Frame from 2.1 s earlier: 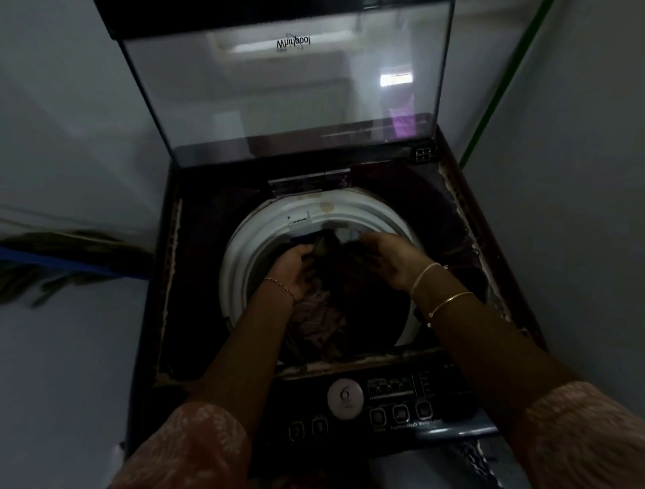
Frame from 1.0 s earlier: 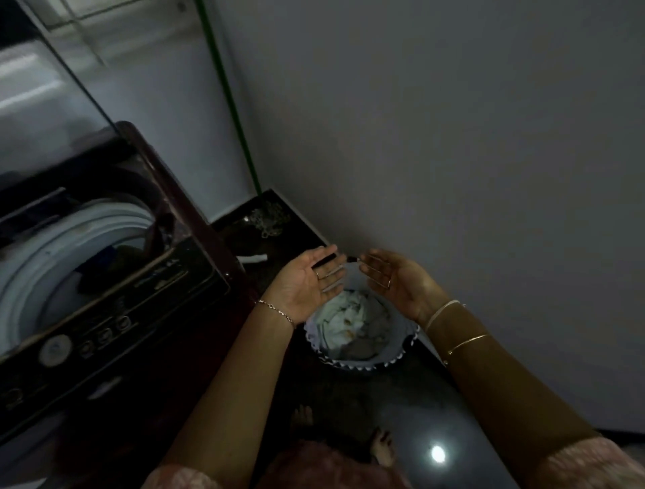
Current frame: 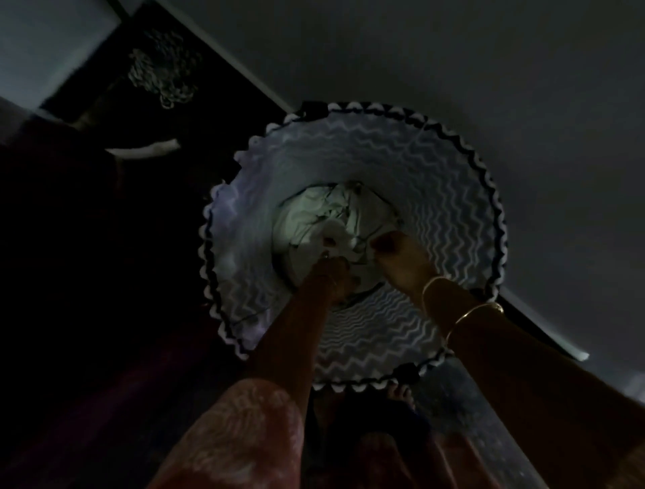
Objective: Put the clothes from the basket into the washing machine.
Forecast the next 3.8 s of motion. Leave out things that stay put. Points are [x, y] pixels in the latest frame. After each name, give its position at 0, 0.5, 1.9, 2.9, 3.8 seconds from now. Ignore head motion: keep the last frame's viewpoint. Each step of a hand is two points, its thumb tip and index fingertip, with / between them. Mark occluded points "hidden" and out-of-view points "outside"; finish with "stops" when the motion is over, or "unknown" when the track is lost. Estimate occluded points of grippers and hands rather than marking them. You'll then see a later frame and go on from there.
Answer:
left hand: [360, 279]/[345, 265] [347, 244]/[338, 237] unknown
right hand: [376, 248]/[374, 254] [363, 244]/[366, 243] unknown

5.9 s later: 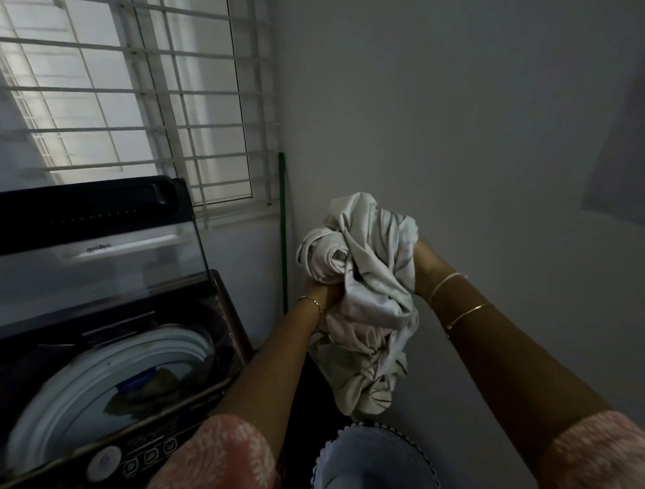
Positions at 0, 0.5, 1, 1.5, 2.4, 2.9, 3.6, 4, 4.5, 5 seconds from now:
white and green floral sheet: hidden [354, 256] [344, 232] [329, 241] [349, 286] [342, 295] [373, 263] [338, 286] [336, 300] [343, 303]

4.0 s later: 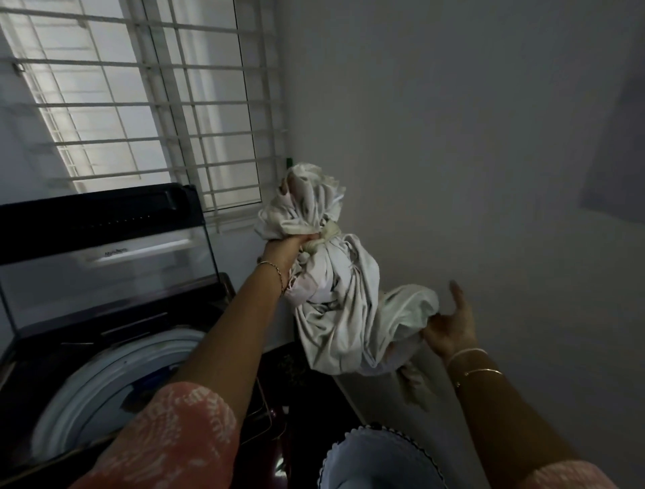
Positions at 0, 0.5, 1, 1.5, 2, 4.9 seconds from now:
white and green floral sheet: [338, 287] [336, 300] [342, 303] [340, 295] [341, 261] [154, 400]
left hand: [322, 233]/[315, 239] [324, 248]/[301, 257] [358, 270]/[339, 267] [322, 247]/[304, 259] [293, 224]/[311, 236] [126, 399]/[111, 400]
right hand: [443, 280]/[414, 291] [401, 255]/[393, 239] [341, 231]/[342, 237] [371, 262]/[370, 255] [372, 319]/[417, 304] [164, 406]/[171, 388]

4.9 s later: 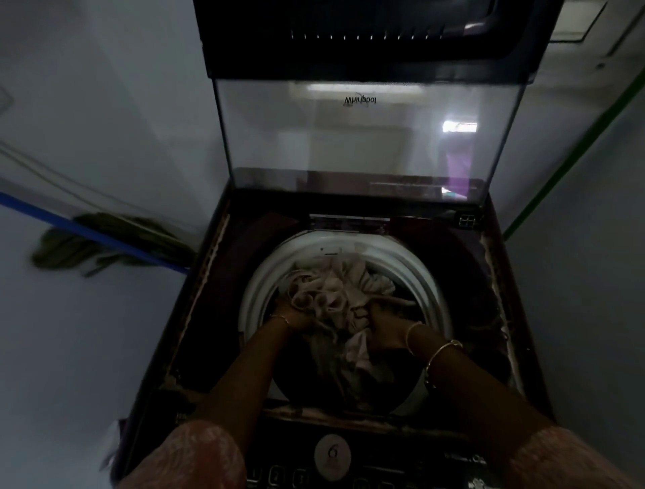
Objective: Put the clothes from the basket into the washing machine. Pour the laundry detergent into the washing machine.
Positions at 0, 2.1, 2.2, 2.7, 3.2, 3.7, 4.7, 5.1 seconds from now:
white and green floral sheet: [341, 308] [340, 323] [339, 324] [324, 309] stops
left hand: [322, 309]/[305, 292] [345, 324]/[338, 293] [342, 327]/[336, 296] [284, 381]/[271, 350] outside outside outside [110, 464]/[98, 456]
right hand: [359, 342]/[365, 312] [332, 332]/[337, 306] [339, 336]/[341, 309] [284, 393]/[285, 354] outside outside outside/[88, 470] [132, 463]/[131, 441]

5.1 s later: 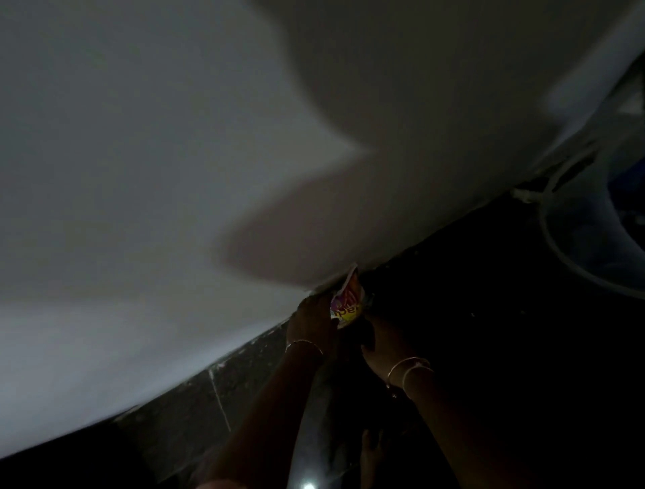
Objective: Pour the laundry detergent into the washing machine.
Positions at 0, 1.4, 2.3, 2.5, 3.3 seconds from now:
colorful detergent packet: [348, 300] [365, 420] hidden hidden hidden
left hand: [338, 317]/[327, 289] [354, 418]/[356, 393] unknown
right hand: [358, 344]/[365, 309] [356, 452]/[416, 344] unknown

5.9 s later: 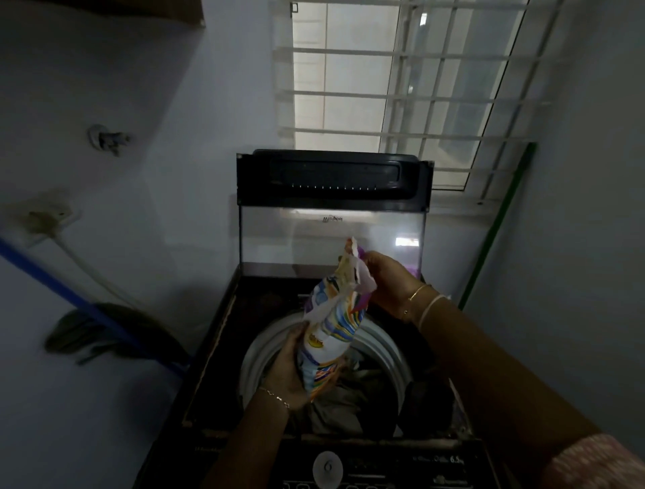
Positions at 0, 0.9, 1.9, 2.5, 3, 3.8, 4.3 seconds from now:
colorful detergent packet: [333, 321] [367, 365] [369, 371] [375, 368] [376, 360] [382, 355] [387, 352]
left hand: [317, 323]/[329, 329] [341, 373]/[339, 363] [344, 377]/[332, 352] [349, 374]/[335, 351] [351, 364]/[338, 339] [359, 353]/[345, 328] [365, 348]/[355, 325]
right hand: [356, 260]/[343, 270] [416, 362]/[418, 361] [426, 372]/[425, 368] [431, 368]/[428, 365] [434, 364]/[430, 363] [438, 362]/[432, 359] [442, 360]/[436, 360]

